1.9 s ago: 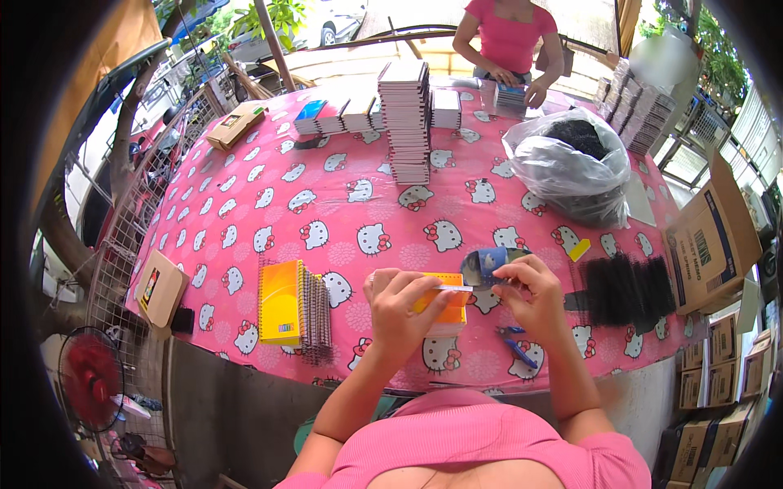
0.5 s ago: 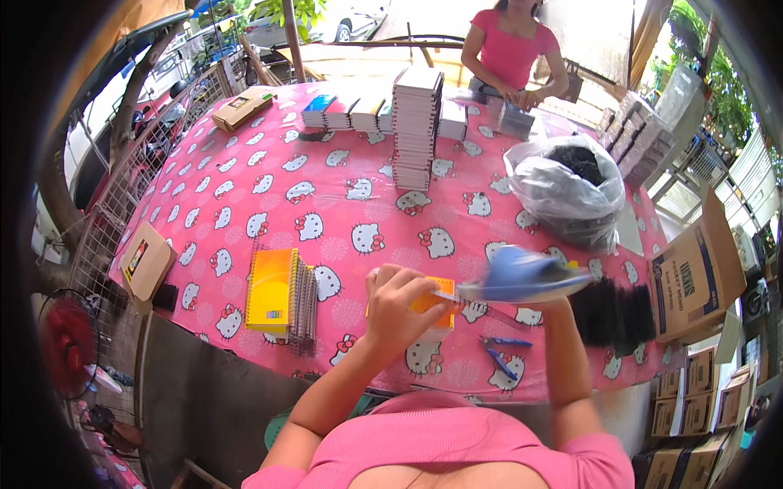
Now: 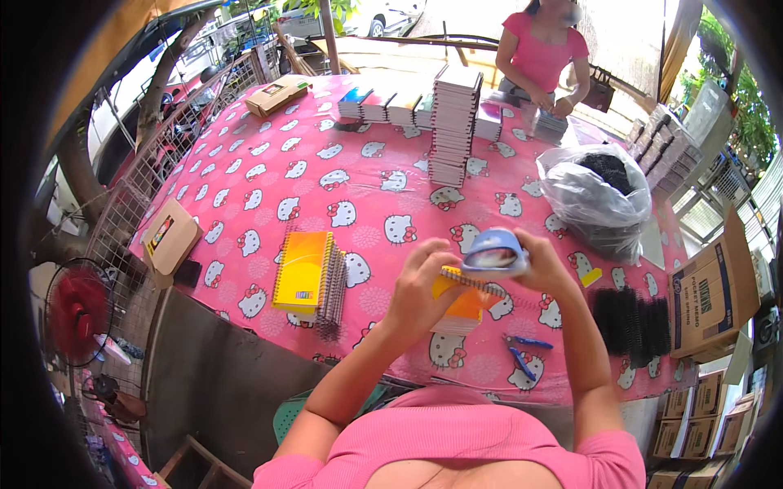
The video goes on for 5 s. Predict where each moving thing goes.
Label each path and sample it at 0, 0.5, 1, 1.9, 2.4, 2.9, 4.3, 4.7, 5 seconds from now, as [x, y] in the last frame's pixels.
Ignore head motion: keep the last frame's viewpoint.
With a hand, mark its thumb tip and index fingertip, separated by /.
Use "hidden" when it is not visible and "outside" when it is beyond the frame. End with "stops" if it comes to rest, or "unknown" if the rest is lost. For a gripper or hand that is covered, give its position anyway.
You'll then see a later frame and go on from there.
blue slipper: [494, 254] [477, 234] [507, 282] [507, 282] [507, 282] hidden hidden hidden hidden
yellow-orange spiral notebook: [462, 284] [462, 287] [440, 274] [445, 271] [373, 243] [317, 267] [299, 275] stops
left hand: [460, 285]/[452, 260] [424, 276]/[421, 258] [450, 307]/[447, 297] [450, 303]/[449, 294] [290, 313]/[264, 294] [272, 291]/[282, 277] [362, 321]/[349, 302] [377, 317]/[356, 297] [388, 314]/[362, 293]
right hand: [507, 267]/[505, 245] [501, 248]/[502, 230] [515, 354]/[528, 330] [518, 352]/[524, 335] [367, 241]/[363, 201] [328, 214]/[329, 224] [290, 315]/[287, 306] [301, 309]/[299, 299] [314, 300]/[312, 290]

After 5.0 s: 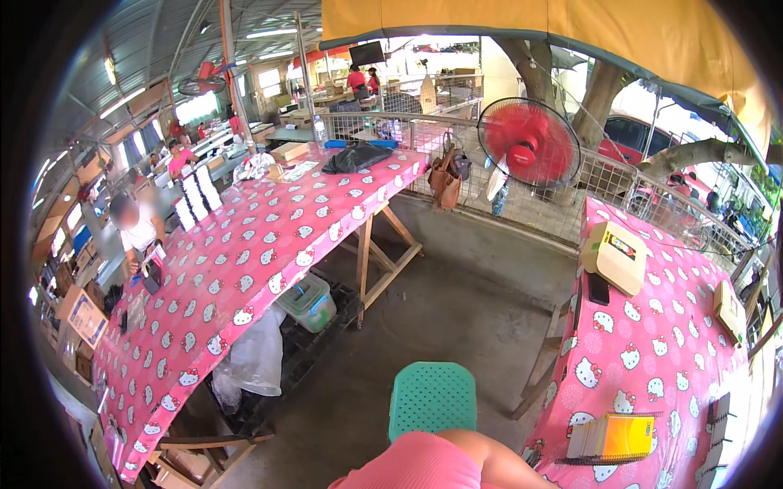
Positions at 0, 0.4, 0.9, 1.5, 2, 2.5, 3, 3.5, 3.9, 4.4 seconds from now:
left hand: outside/[597, 483] outside/[599, 482] outside/[607, 483] outside outside outside outside outside outside outside
right hand: [599, 445]/[604, 439] [601, 459]/[606, 453] [609, 484]/[613, 479] outside outside outside outside unknown

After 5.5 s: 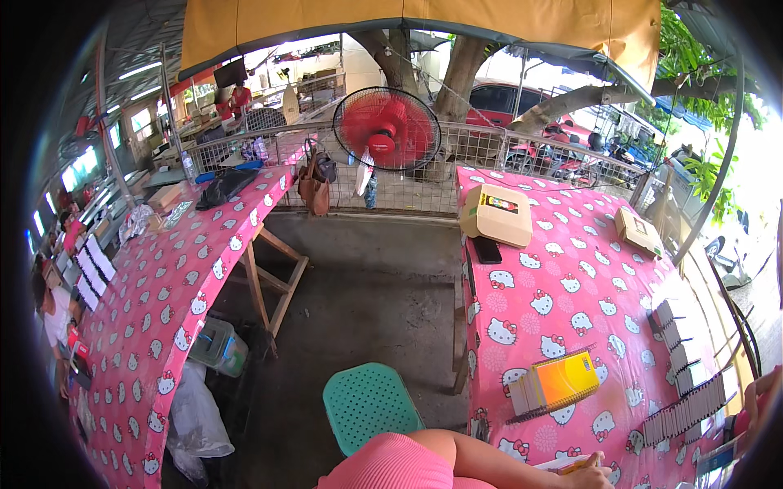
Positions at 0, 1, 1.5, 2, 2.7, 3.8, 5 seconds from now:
yellow-orange spiral notebook: [573, 465] [572, 465] outside outside [582, 488] [582, 488] [566, 377]
yellow-orange spiral notebook: hidden hidden hidden outside outside outside [603, 480]
left hand: outside outside outside/[607, 488] [582, 473]/[596, 464] [576, 473]/[591, 465] outside [595, 440]/[613, 403]
right hand: outside outside outside outside/[625, 487] outside/[618, 477] outside outside

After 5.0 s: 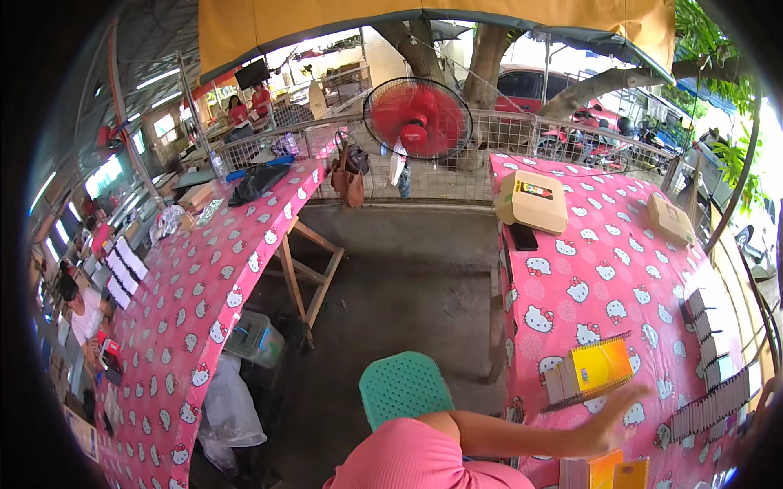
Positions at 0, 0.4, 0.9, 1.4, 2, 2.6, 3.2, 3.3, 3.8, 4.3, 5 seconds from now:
yellow-orange spiral notebook: [630, 474] [600, 455] [601, 452] [601, 454] [602, 453] [601, 453] [605, 454] [604, 454] [605, 452] [603, 453] [618, 479]
left hand: [628, 431]/[647, 392] outside outside outside outside outside outside outside outside outside/[618, 487] [625, 484]/[636, 471]
right hand: outside outside outside outside outside outside outside outside outside outside outside/[649, 486]

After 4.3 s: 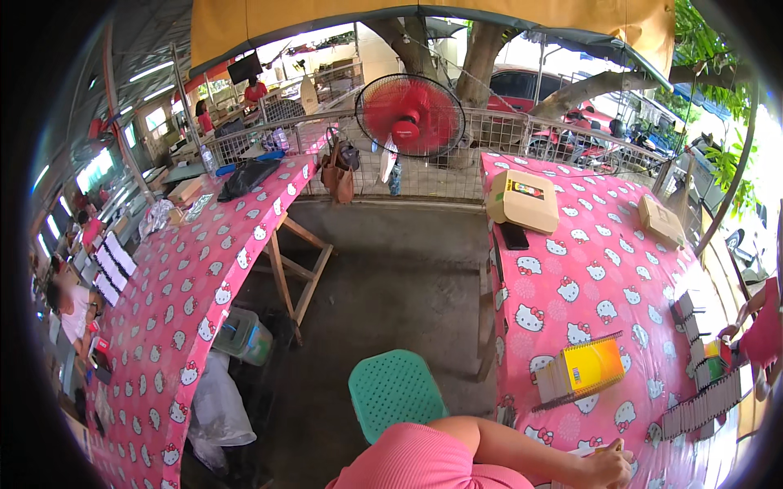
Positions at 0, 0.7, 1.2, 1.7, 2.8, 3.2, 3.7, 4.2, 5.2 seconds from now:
yellow-orange spiral notebook: [593, 452] [610, 478] [603, 468] [608, 472] [611, 477] [609, 479] [622, 458] [593, 380] [595, 363]
left hand: outside/[611, 486] [617, 483]/[628, 470] [612, 454]/[626, 443] [619, 460]/[631, 455] [614, 469]/[620, 467] [622, 475]/[628, 466] [610, 436]/[628, 421] [588, 372]/[598, 353] [553, 322]/[563, 326]
right hand: outside [628, 488]/[642, 484] [634, 488]/[645, 476] outside/[646, 477] [617, 464]/[626, 465] [628, 472]/[632, 471] [656, 463]/[690, 456] [596, 401]/[601, 363] [643, 396]/[662, 382]

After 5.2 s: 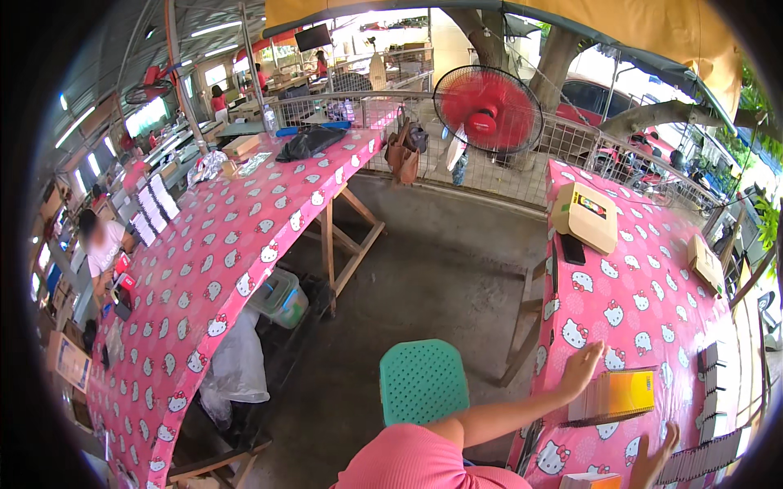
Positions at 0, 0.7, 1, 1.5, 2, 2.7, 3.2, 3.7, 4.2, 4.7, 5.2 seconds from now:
yellow-orange unbound notebook: [606, 483] [610, 485] [611, 485] [612, 486] outside outside outside outside outside outside outside
left hand: [600, 343]/[606, 348] outside/[628, 480] outside/[636, 467] outside/[619, 478] [592, 487]/[610, 469] outside/[625, 487] [572, 471]/[590, 476] [568, 471]/[592, 474] [564, 472]/[592, 474] [564, 475]/[591, 482] [566, 473]/[589, 481]
right hand: [659, 434]/[678, 424] [625, 488]/[639, 484] outside/[635, 485] outside outside outside outside outside outside outside outside

